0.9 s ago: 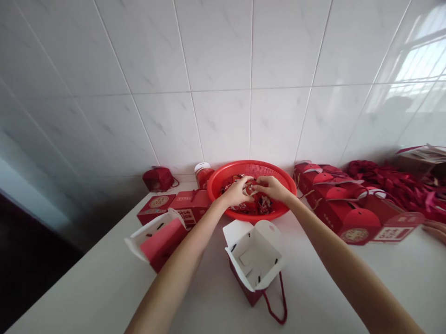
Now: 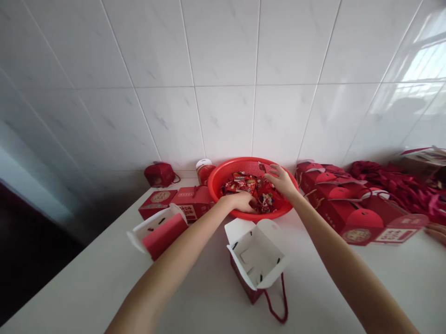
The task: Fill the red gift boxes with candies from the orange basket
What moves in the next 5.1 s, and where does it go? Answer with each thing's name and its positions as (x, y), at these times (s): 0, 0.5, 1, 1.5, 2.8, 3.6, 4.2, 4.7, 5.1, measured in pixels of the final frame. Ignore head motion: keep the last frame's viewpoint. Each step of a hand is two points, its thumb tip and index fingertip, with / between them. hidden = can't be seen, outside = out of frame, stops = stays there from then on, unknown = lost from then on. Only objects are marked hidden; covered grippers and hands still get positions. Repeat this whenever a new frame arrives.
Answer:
left hand: (253, 214)/(252, 214) (251, 214)/(256, 216) (253, 203)/(256, 199) (259, 200)/(260, 194) (260, 187)/(258, 183) (251, 213)/(252, 208) (256, 215)/(261, 219) (270, 205)/(253, 208) (243, 174)/(243, 179)
right hand: (264, 175)/(267, 168) (260, 189)/(254, 185) (258, 185)/(253, 186) (262, 180)/(261, 180) (257, 183)/(257, 182) (272, 172)/(269, 174) (272, 178)/(267, 174) (269, 179)/(265, 175) (265, 177)/(262, 178)

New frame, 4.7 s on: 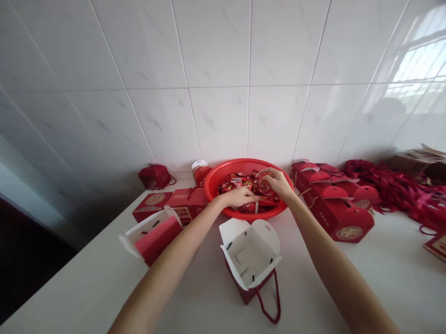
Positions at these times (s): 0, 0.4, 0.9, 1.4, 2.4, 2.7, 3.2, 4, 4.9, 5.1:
left hand: (264, 205)/(247, 209) (238, 175)/(238, 179) (247, 218)/(243, 217) (247, 216)/(250, 219) (247, 190)/(249, 184) (241, 210)/(248, 205) (237, 215)/(241, 205) unknown
right hand: (264, 179)/(259, 175) (259, 178)/(257, 178) (258, 180)/(257, 180) (258, 180)/(256, 180) (257, 189)/(254, 185) (260, 183)/(259, 180) (265, 183)/(263, 176) (262, 185)/(259, 179) (259, 187)/(256, 179) (257, 189)/(254, 182)

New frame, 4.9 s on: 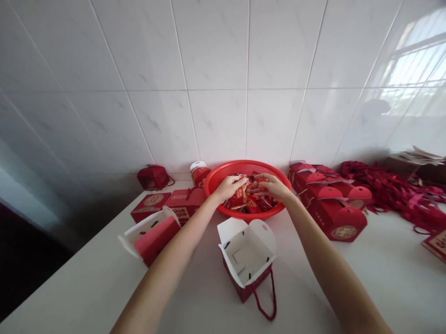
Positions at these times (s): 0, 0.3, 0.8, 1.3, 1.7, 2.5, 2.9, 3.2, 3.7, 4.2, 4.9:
gold snack packet: hidden hidden hidden (248, 187) (252, 190) (264, 176) (264, 175) (269, 171) (254, 210) (242, 276) (242, 276)
red candy packet with white emblem: hidden hidden hidden hidden hidden hidden hidden (258, 191) (245, 272) hidden hidden
left hand: (250, 178)/(245, 186) (241, 170)/(241, 176) (242, 187)/(244, 193) (245, 181)/(245, 178) (247, 179)/(245, 181) (252, 202)/(262, 201) unknown
right hand: (257, 186)/(255, 178) (255, 188)/(252, 181) (255, 189)/(253, 180) (257, 188)/(253, 179) (253, 186)/(251, 181) (264, 173)/(266, 173) (263, 172)/(265, 172) (268, 169)/(270, 169) (249, 199)/(251, 198) (242, 231)/(231, 239) (267, 257)/(261, 230)

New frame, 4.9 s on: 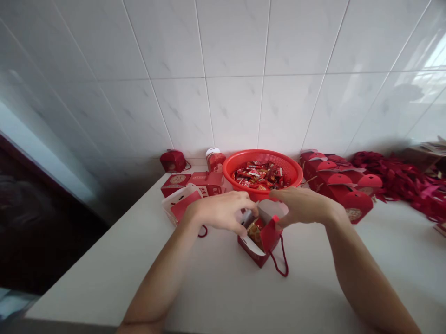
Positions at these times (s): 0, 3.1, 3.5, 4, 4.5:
red gift box with cord handle: (260, 236) (382, 203) (390, 205) stops
red gift box with cord handle: (183, 206) (183, 206) (183, 206) (187, 212) (192, 220)
left hand: (247, 238)/(255, 221) (263, 222)/(261, 213) (260, 222)/(260, 213) (207, 180)/(204, 173) (215, 198)/(213, 186)
right hand: (277, 226)/(271, 207) (363, 186)/(376, 180) (329, 197)/(325, 187) (326, 194)/(328, 183) (262, 205)/(255, 193)

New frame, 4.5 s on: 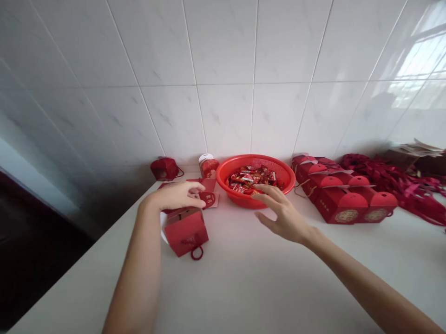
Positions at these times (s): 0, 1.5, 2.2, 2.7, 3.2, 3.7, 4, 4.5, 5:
red gift box with cord handle: (185, 230) (251, 232) (262, 240) (259, 236) stops
left hand: (209, 206)/(207, 193) (243, 209)/(239, 209) (250, 218)/(245, 216) (245, 196)/(247, 198) (244, 196)/(247, 197) unknown
right hand: (257, 211)/(250, 199) (264, 234)/(250, 217) (273, 234)/(261, 216) (254, 197)/(249, 192) (250, 181)/(247, 180) (261, 169)/(266, 158) (261, 168)/(258, 164) (262, 196)/(259, 186) (263, 196)/(260, 192)

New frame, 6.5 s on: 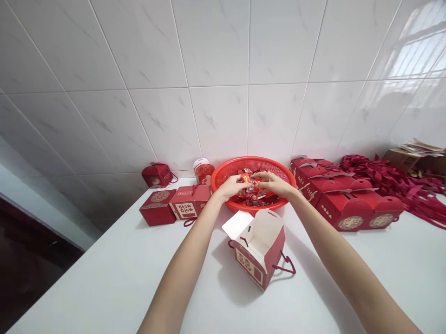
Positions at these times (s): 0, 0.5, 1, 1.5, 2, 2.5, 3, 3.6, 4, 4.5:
bunch of orange and dark red candies: (245, 180) (244, 177) (239, 173) (239, 176) (239, 176) (242, 176) (243, 177) (245, 180) (256, 201) (252, 248)
red and white candy packet: hidden hidden hidden (254, 182) (251, 190) (250, 188) (254, 187) (260, 193) (256, 256) (256, 256)
left hand: (254, 184)/(252, 181) (250, 179)/(249, 176) (247, 176)/(242, 176) (246, 174)/(241, 176) (246, 175)/(243, 178) (250, 177)/(248, 176) (250, 179)/(247, 172) (250, 182)/(252, 174) (256, 208)/(263, 195) (250, 224)/(257, 213)
right hand: (254, 185)/(249, 179) (256, 182)/(250, 176) (265, 200)/(259, 200) (264, 177)/(258, 174) (268, 178)/(266, 176) (267, 173)/(263, 173) (266, 177)/(262, 179) (263, 191)/(253, 180) (277, 215)/(267, 215) (280, 186)/(272, 184)

